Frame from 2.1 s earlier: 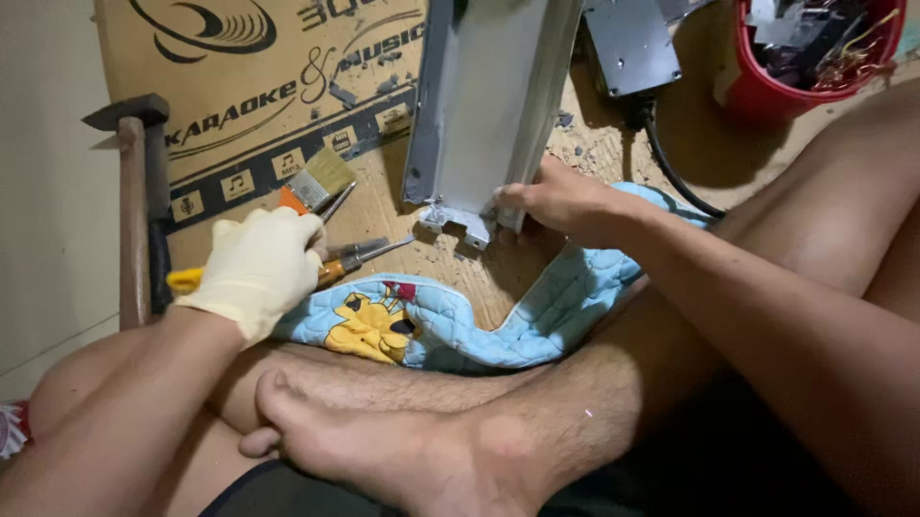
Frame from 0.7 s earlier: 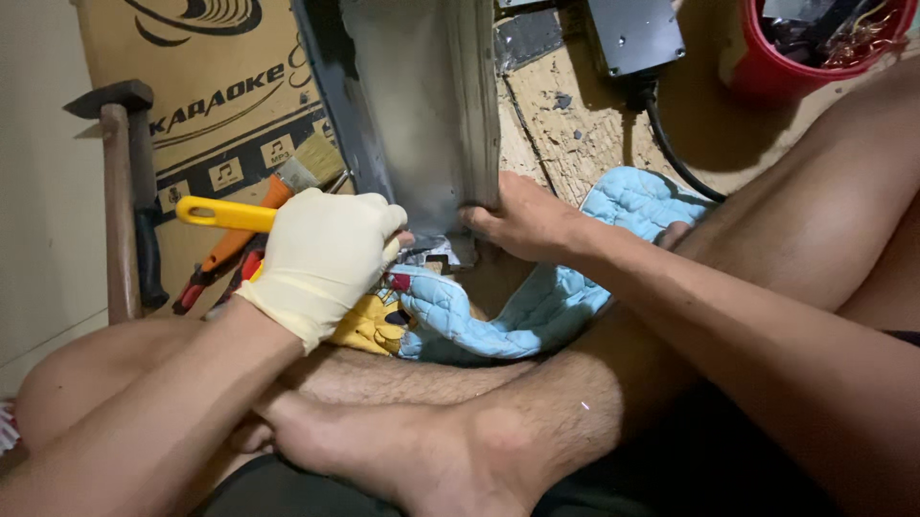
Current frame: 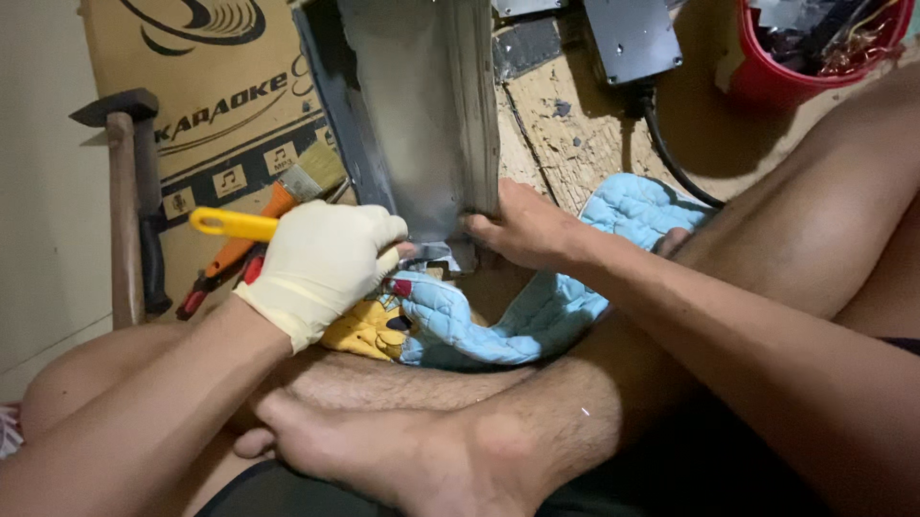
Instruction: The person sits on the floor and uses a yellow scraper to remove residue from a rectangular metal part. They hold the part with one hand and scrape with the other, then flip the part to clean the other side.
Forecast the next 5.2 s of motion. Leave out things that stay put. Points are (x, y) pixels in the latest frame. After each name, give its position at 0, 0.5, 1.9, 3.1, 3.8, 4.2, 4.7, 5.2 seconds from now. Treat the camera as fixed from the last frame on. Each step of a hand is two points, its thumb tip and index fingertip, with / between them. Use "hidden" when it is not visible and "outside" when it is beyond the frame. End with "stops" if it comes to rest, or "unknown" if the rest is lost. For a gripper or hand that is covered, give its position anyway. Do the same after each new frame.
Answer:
yellow-handled scraper: (267, 228) (266, 234) (293, 246) (292, 251) (314, 268) (294, 264) (290, 252) (292, 241)
left hand: (405, 248)/(398, 245) (403, 249)/(397, 247) (411, 244)/(413, 256) (434, 251)/(405, 273) (442, 268)/(440, 275) (421, 257)/(414, 266) (411, 262)/(416, 256) (417, 255)/(417, 258)

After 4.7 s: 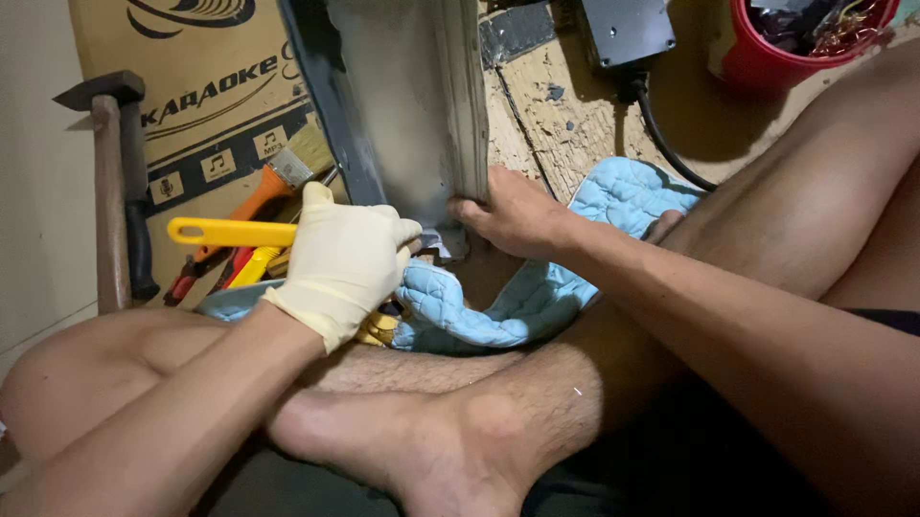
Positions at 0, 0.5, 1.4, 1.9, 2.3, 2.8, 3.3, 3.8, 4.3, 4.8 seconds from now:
yellow-handled scraper: (283, 236) (285, 224) (290, 210) (294, 213) (293, 215) (292, 223) (317, 246) (288, 242) (295, 244) (321, 231)
left hand: (406, 247)/(411, 242) (412, 239)/(412, 243) (409, 242)/(407, 247) (408, 237)/(407, 248) (411, 238)/(413, 249) (406, 237)/(407, 244) (430, 245)/(434, 259) (411, 244)/(414, 258) (413, 246)/(413, 254) (432, 246)/(433, 256)

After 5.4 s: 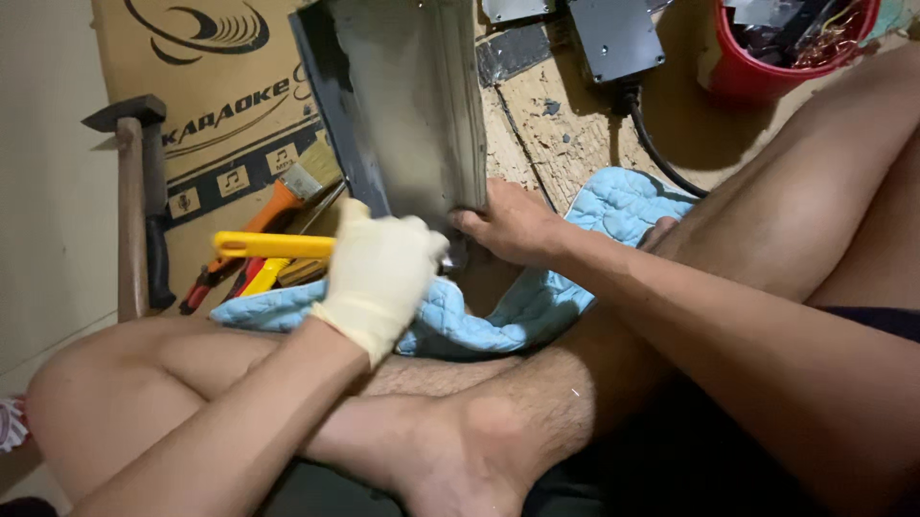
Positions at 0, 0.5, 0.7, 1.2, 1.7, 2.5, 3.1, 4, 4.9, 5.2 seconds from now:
yellow-handled scraper: (321, 248) (323, 244) (330, 249) (315, 249) (300, 257) (278, 298) (313, 254) (311, 261) (306, 242) (312, 245)
rectangular gray metal part: (398, 122) (399, 121) (399, 122) (398, 117) (402, 120) (487, 84) (482, 82) (484, 81) (486, 76) (488, 74)
left hand: (427, 253)/(428, 264) (429, 255)/(432, 269) (437, 257)/(436, 267) (430, 252)/(421, 266) (416, 258)/(414, 261) (391, 214)/(405, 218) (424, 195)/(424, 208) (422, 207)/(414, 218) (417, 191)/(416, 202) (422, 196)/(419, 204)
right hand: (461, 213)/(481, 214) (460, 210)/(474, 212) (459, 208)/(474, 212) (461, 208)/(470, 211) (462, 209)/(482, 211) (508, 182)/(492, 177) (511, 178)/(501, 176) (500, 172)/(498, 176) (503, 176)/(501, 181) (508, 179)/(501, 186)

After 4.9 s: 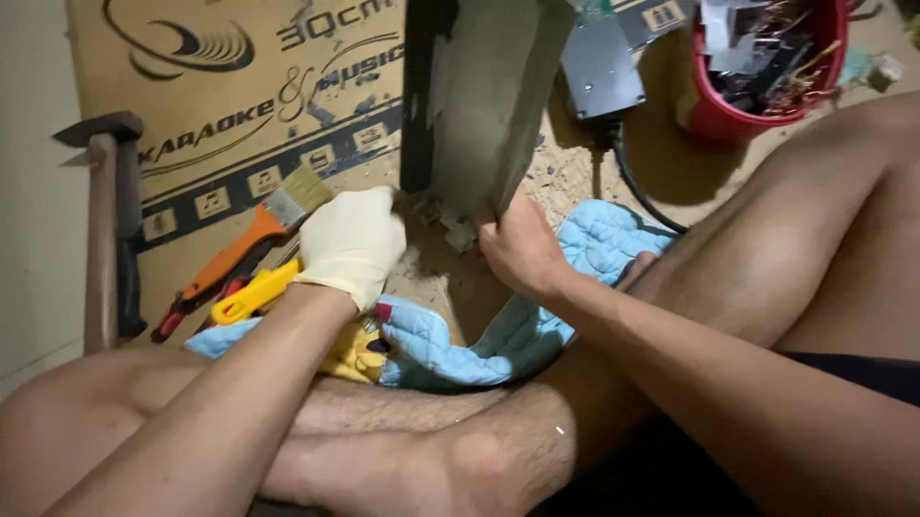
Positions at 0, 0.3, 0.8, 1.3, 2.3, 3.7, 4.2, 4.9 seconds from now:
yellow-handled scraper: (289, 271) (294, 274) (298, 271) (295, 274) (285, 262) stops
left hand: (404, 220)/(402, 229) (408, 225)/(405, 232) (407, 225)/(405, 231) (401, 229)/(399, 234) (393, 230)/(388, 232) (388, 220)/(386, 223) (385, 216)/(384, 224) (396, 219)/(392, 224)

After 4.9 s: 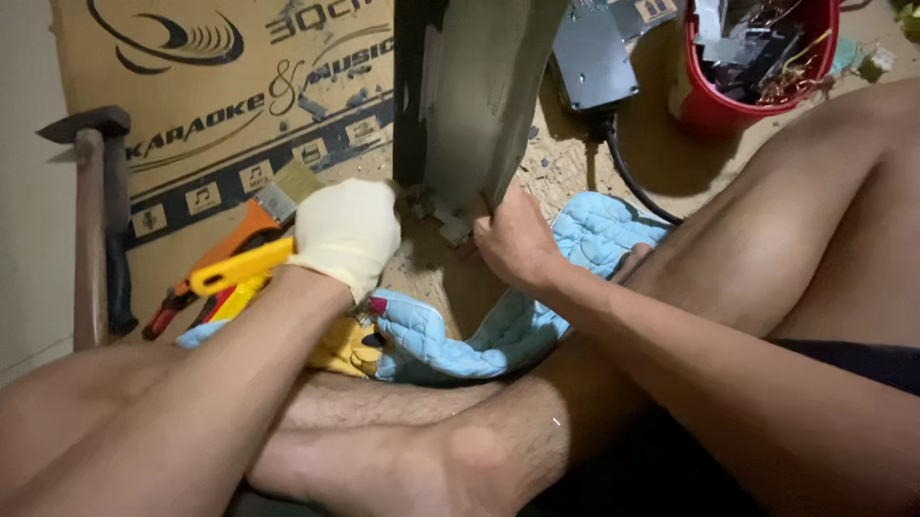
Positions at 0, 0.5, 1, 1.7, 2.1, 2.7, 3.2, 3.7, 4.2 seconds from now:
yellow-handled scraper: (282, 250) (286, 247) (283, 269) (276, 252) (276, 247) (278, 252) (282, 254) (281, 243) (281, 232)

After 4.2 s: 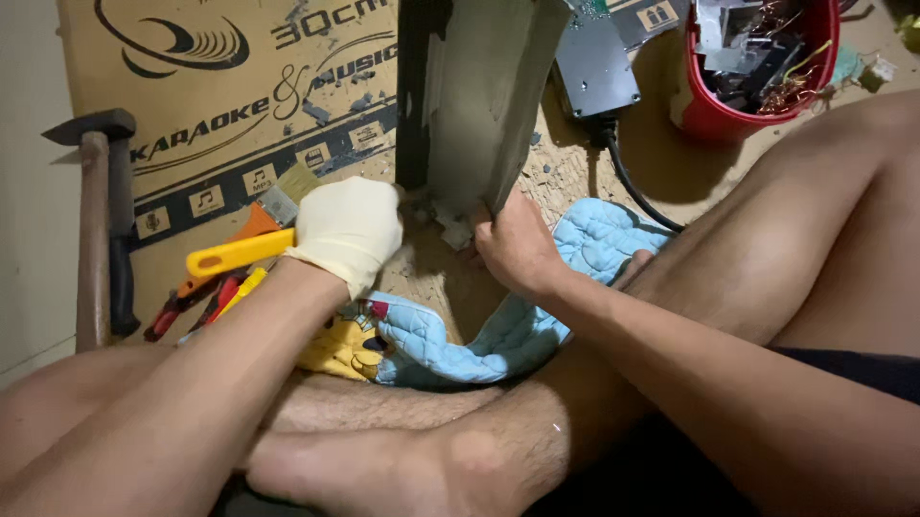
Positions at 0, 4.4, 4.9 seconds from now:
yellow-handled scraper: (282, 240) (256, 261) (297, 257)
left hand: (382, 216)/(379, 219) (370, 226)/(370, 231) (397, 227)/(394, 232)

